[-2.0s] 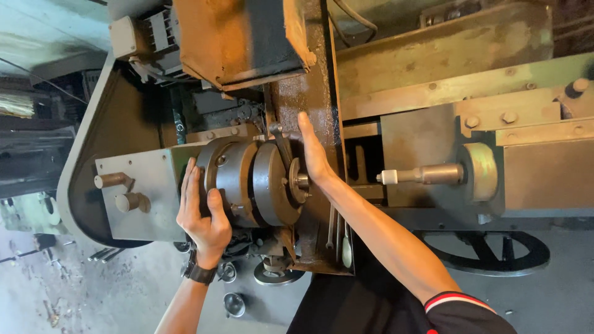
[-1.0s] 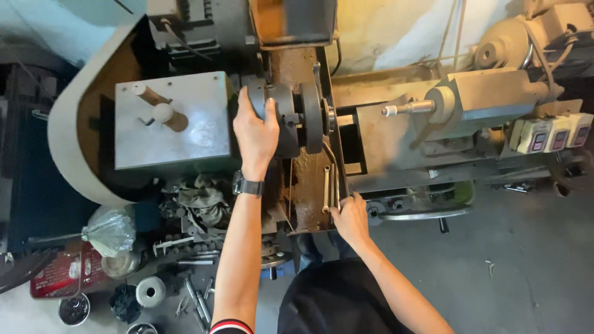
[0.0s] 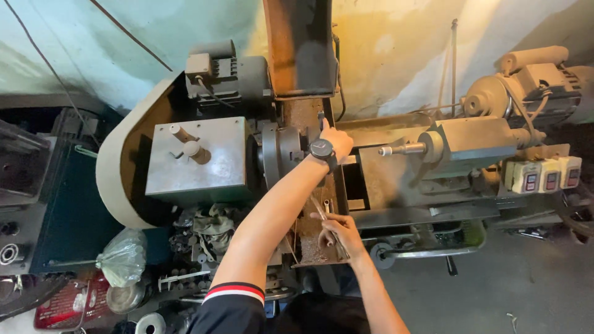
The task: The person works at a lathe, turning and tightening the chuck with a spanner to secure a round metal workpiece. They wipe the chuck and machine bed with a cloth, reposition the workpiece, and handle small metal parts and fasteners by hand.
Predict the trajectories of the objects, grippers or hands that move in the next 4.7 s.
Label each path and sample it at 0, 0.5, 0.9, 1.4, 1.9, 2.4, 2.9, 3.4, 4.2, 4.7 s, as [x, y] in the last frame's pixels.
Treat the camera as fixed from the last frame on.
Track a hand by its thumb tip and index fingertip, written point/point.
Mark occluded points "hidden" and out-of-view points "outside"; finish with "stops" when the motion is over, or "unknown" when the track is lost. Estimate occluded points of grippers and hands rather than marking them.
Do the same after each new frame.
round lathe chuck with faceplate: [284, 151] [284, 151] [284, 151] [284, 151] [284, 151] [284, 151] [293, 149] [291, 151] [295, 147] [289, 148]
silver spanner: [328, 208] [328, 208] [328, 208] [328, 208] [328, 208] [324, 234] [343, 185] [333, 172] [336, 171] [345, 190]
thin metal rod tool: [329, 226] [310, 212] [320, 216] [340, 226] [331, 225] stops
shiny cylindrical pin with roller bearing: hidden hidden hidden hidden [273, 147] [206, 169] [218, 161] stops
left hand: [340, 149]/[341, 149] [339, 151]/[337, 152] [344, 154]/[340, 153] [351, 151]/[348, 144] [275, 146]/[269, 134] [210, 169]/[196, 159] [286, 128]/[271, 114] [277, 125]/[261, 120] [278, 124]/[262, 119] [295, 152]/[279, 136]
right hand: [327, 222]/[315, 219] [310, 216]/[303, 210] [333, 233]/[317, 231] [350, 232]/[352, 223] [309, 199]/[315, 197] [316, 228]/[317, 225] [341, 184]/[336, 180] [331, 171]/[332, 174] [332, 177]/[335, 155] [344, 195]/[339, 173]

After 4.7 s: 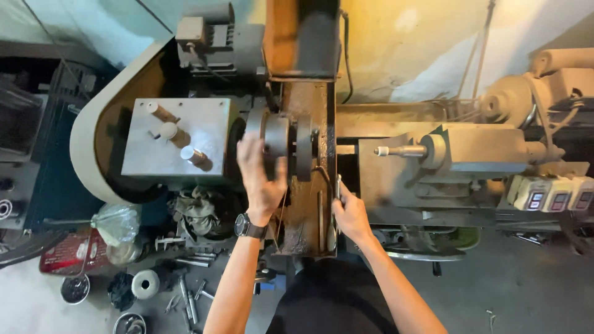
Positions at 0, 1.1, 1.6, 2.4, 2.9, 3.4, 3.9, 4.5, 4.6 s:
silver spanner: [339, 192] [333, 158] [331, 174] [323, 221] [323, 221] [323, 221] [323, 221] [323, 221] hidden
shiny cylindrical pin with roller bearing: [194, 157] [194, 157] [194, 157] [194, 157] [194, 157] [194, 157] [194, 157] [202, 203] [225, 217]
dark metal connecting rod: [316, 144] [316, 144] [316, 144] [316, 144] [327, 141] [354, 201] [200, 279] outside outside
left hand: [282, 154]/[264, 136] [317, 150]/[320, 139] [317, 151]/[318, 140] [318, 150]/[320, 140] [318, 149]/[319, 139] [316, 200]/[329, 185] [257, 254]/[264, 254] [186, 272]/[191, 248] [185, 261]/[194, 236]
right hand: [336, 199]/[335, 173] [333, 169]/[333, 143] [324, 183]/[332, 166] [330, 150]/[331, 143] [324, 149]/[324, 147] [355, 172]/[328, 175] [226, 216]/[219, 193] [196, 216]/[189, 193] [221, 229]/[215, 208]

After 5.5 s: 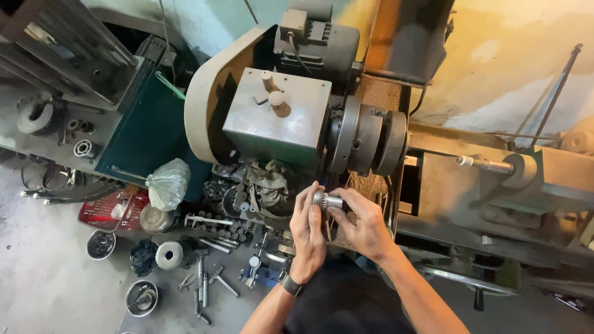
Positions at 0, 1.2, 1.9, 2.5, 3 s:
shiny cylindrical pin with roller bearing: [328, 200] [360, 209] [369, 214] [370, 216] [385, 208]
dark metal connecting rod: [316, 208] [347, 209] [358, 217] [359, 242] [376, 211]
left hand: [315, 206]/[318, 184] [351, 218]/[350, 200] [359, 224]/[357, 208] [367, 230]/[370, 237] [371, 220]/[372, 204]
right hand: [330, 211]/[333, 195] [386, 187]/[358, 199] [393, 198]/[372, 205] [390, 195]/[374, 207] [405, 186]/[386, 198]

